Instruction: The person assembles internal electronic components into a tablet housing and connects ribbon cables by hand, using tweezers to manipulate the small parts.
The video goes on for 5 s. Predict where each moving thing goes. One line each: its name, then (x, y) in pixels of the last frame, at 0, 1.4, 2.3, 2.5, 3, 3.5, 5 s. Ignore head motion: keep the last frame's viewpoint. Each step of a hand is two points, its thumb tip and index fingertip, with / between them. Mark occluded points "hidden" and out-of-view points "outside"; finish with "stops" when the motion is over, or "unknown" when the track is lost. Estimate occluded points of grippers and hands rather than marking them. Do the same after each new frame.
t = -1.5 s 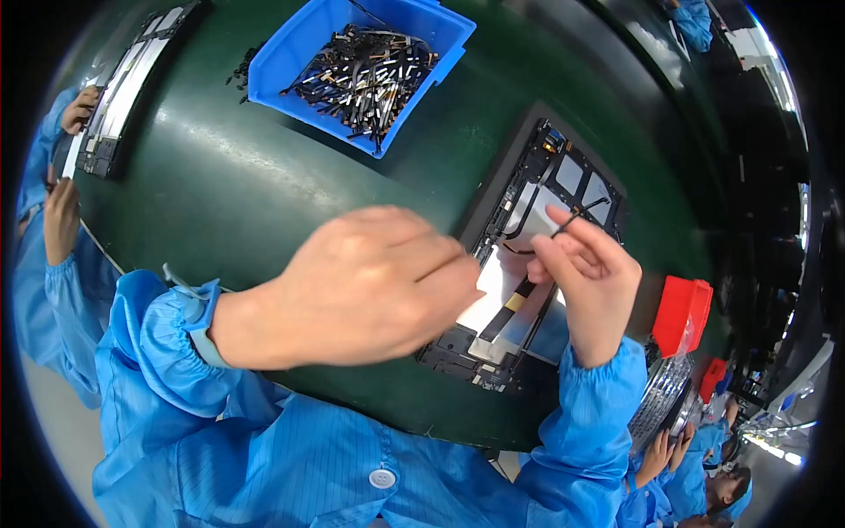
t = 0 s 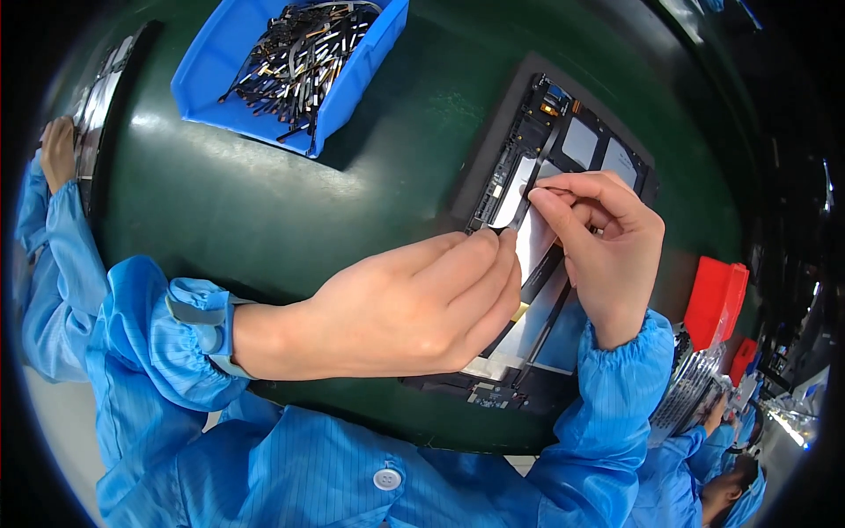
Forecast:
open tablet housing on foam pad: (552, 251) (552, 251) (552, 251) (541, 247) (527, 223) (547, 4) hidden
curved black ribbon cable: (524, 206) (523, 216) (529, 211) (509, 220) (499, 108) hidden hidden
left hand: (461, 275)/(493, 255) (471, 274)/(496, 262) (465, 283)/(495, 268) (417, 310)/(447, 230) (395, 245)/(368, 126) outside (517, 404)/(536, 392)
right hand: (536, 198)/(544, 186) (546, 200)/(548, 186) (551, 178)/(589, 143) (588, 313)/(634, 290) (620, 363)/(629, 343) (635, 350)/(647, 341) (589, 387)/(602, 381)

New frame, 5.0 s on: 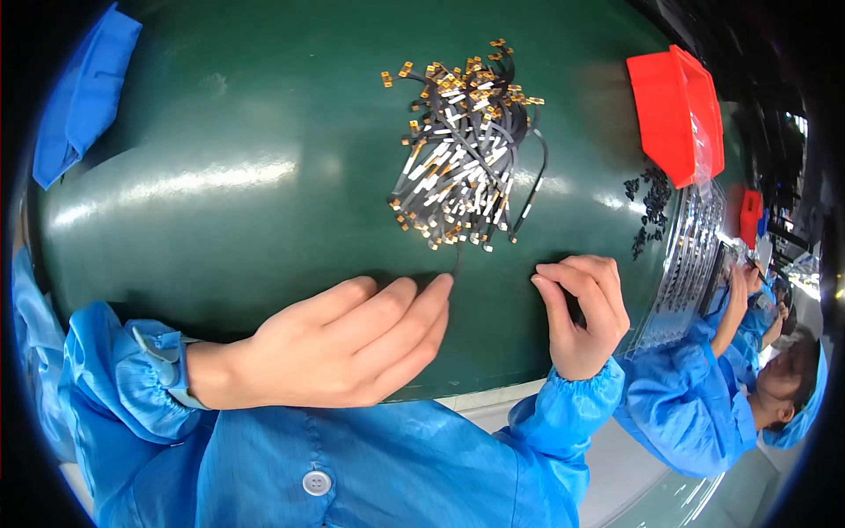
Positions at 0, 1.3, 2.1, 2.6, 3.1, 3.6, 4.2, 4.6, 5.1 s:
open tablet housing on foam pad: hidden hidden hidden hidden hidden hidden outside (315, 190) (290, 195)
curved black ribbon cable: (456, 264) (427, 306) (521, 282) (498, 359) (481, 325) outside (268, 94) outside (189, 343)
left hand: (401, 328)/(424, 304) (434, 333)/(437, 304) (420, 327)/(461, 295) (454, 387)/(500, 352) (424, 383)/(440, 370) outside outside outside (186, 381)/(205, 382)
right hand: (536, 279)/(548, 265) (503, 266)/(489, 235) (537, 240)/(546, 218) (505, 329)/(514, 296) (498, 332)/(512, 329) (683, 150)/(689, 147) outside outside (243, 337)/(181, 309)

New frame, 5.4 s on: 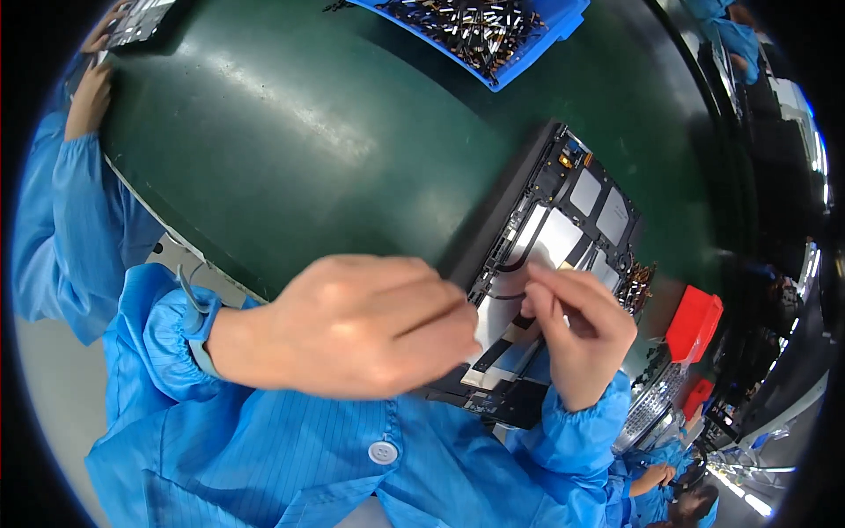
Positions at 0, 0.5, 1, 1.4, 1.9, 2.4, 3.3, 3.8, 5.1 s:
open tablet housing on foam pad: (552, 271) (552, 271) (552, 271) (552, 271) (552, 271) (552, 271) (547, 280) (640, 180) (728, 194)
curved black ribbon cable: (508, 297) (512, 278) (527, 266) (529, 260) (531, 256) (528, 253) (501, 259) (652, 108) hidden
curved black ribbon cable: hidden hidden hidden hidden hidden hidden hidden (631, 334) (619, 349)
left hand: (450, 349)/(455, 329) (438, 296)/(466, 278) (454, 317)/(475, 298) (464, 329)/(488, 305) (468, 324)/(489, 302) (474, 319)/(492, 300) (425, 320)/(444, 239) (636, 162)/(615, 83) (595, 337)/(623, 326)
right hand: (532, 299)/(529, 268) (522, 275)/(528, 243) (538, 253)/(551, 220) (555, 230)/(570, 207) (555, 221)/(567, 214) (551, 214)/(563, 208) (549, 332)/(594, 289) (660, 323)/(670, 305) (590, 367)/(609, 350)

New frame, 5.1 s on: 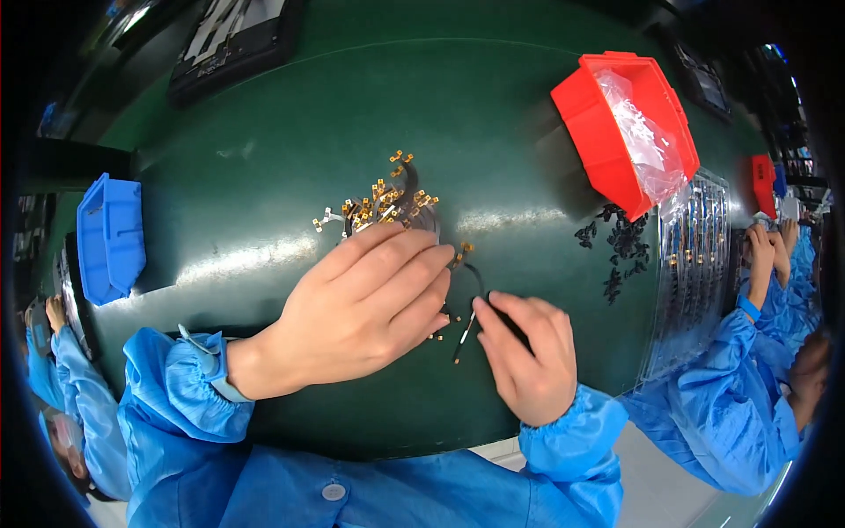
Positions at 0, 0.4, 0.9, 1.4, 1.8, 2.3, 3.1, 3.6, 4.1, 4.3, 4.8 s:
curved black ribbon cable: (478, 297) (470, 294) (474, 289) (469, 303) (472, 299) (468, 298) (478, 299) (478, 289) (490, 281) stops
small black plastic cap: hidden hidden hidden (562, 277) (559, 293) (545, 303) (528, 298) (526, 293) (537, 285) (500, 265) (507, 267)
left hand: (421, 314)/(441, 271) (429, 323)/(453, 282) (449, 332)/(470, 314) (449, 362)/(472, 350) (453, 354)/(473, 344) (445, 341)/(462, 330) (457, 349)/(465, 340) (461, 341)/(472, 322) (478, 344)/(479, 315) (480, 340)/(480, 311) (468, 335)/(482, 310)
right hand: (487, 334)/(482, 302) (425, 371)/(449, 327) (586, 264)/(595, 242) (575, 292)/(583, 274) (571, 304)/(576, 291) (549, 315)/(553, 299) (541, 308)/(541, 296) (533, 313)/(539, 288) (541, 295)/(547, 276) (510, 276)/(514, 257) (518, 308)/(502, 267)

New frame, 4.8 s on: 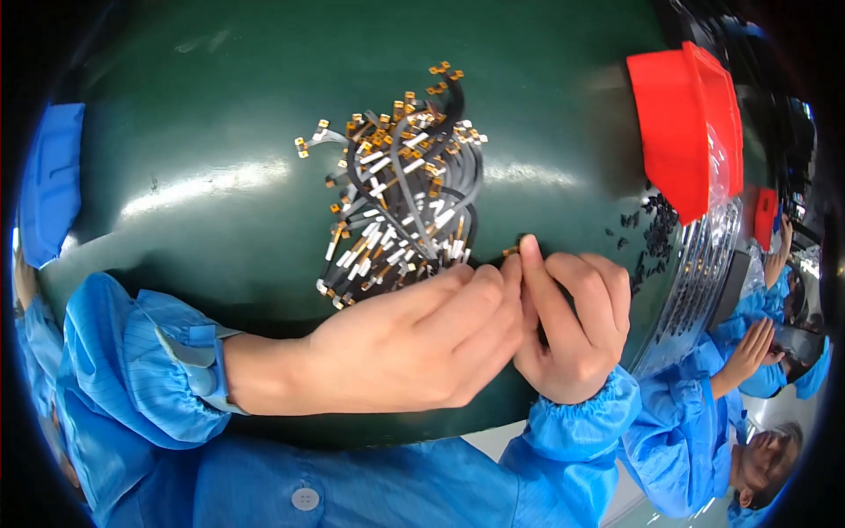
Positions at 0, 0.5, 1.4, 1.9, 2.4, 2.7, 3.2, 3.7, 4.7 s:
curved black ribbon cable: (514, 257) (511, 263) (506, 269) (503, 268) (500, 266) (508, 280) (546, 239) (527, 295) (357, 348)
left hand: (465, 314)/(487, 288) (478, 324)/(482, 300) (475, 330)/(474, 305) (481, 334)/(465, 303) (467, 333)/(462, 300) (466, 382)/(467, 349) (449, 280)/(501, 210) (396, 322)/(448, 260) (355, 419)/(376, 390)
right hand: (525, 287)/(523, 241) (611, 241)/(621, 231) (545, 294)/(522, 256) (554, 288)/(530, 259) (541, 286)/(524, 247) (533, 256)/(539, 238) (577, 228)/(583, 214) (577, 237)/(569, 219) (396, 380)/(370, 407)

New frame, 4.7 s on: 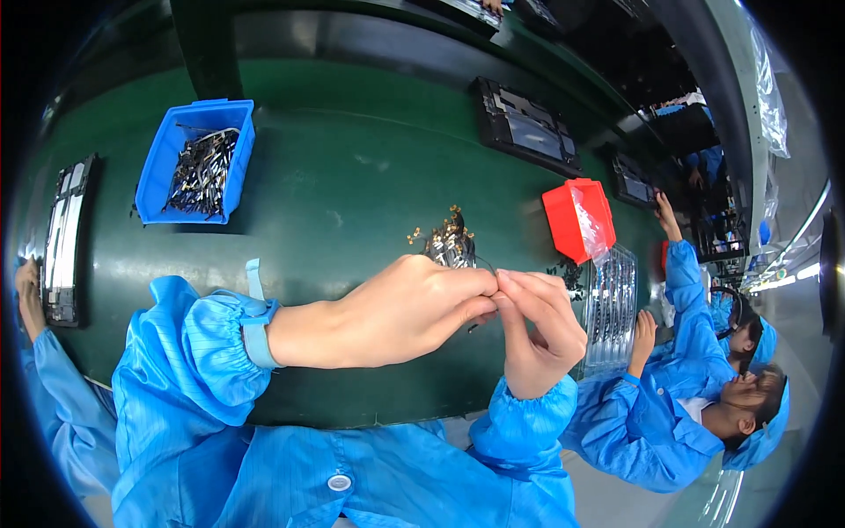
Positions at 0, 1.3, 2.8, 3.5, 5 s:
open tablet housing on foam pad: (528, 127) (500, 108) (340, 296) stops
curved black ribbon cable: (488, 267) (356, 272) (326, 317) (336, 315) (321, 303)
left hand: (484, 306)/(485, 301) (329, 343)/(351, 341) (285, 376)/(278, 352) (291, 367)/(294, 348) (315, 395)/(311, 385)
right hand: (492, 295)/(500, 277) (532, 120)/(560, 135) (324, 329)/(310, 308) (326, 312)/(321, 289) (343, 345)/(304, 324)

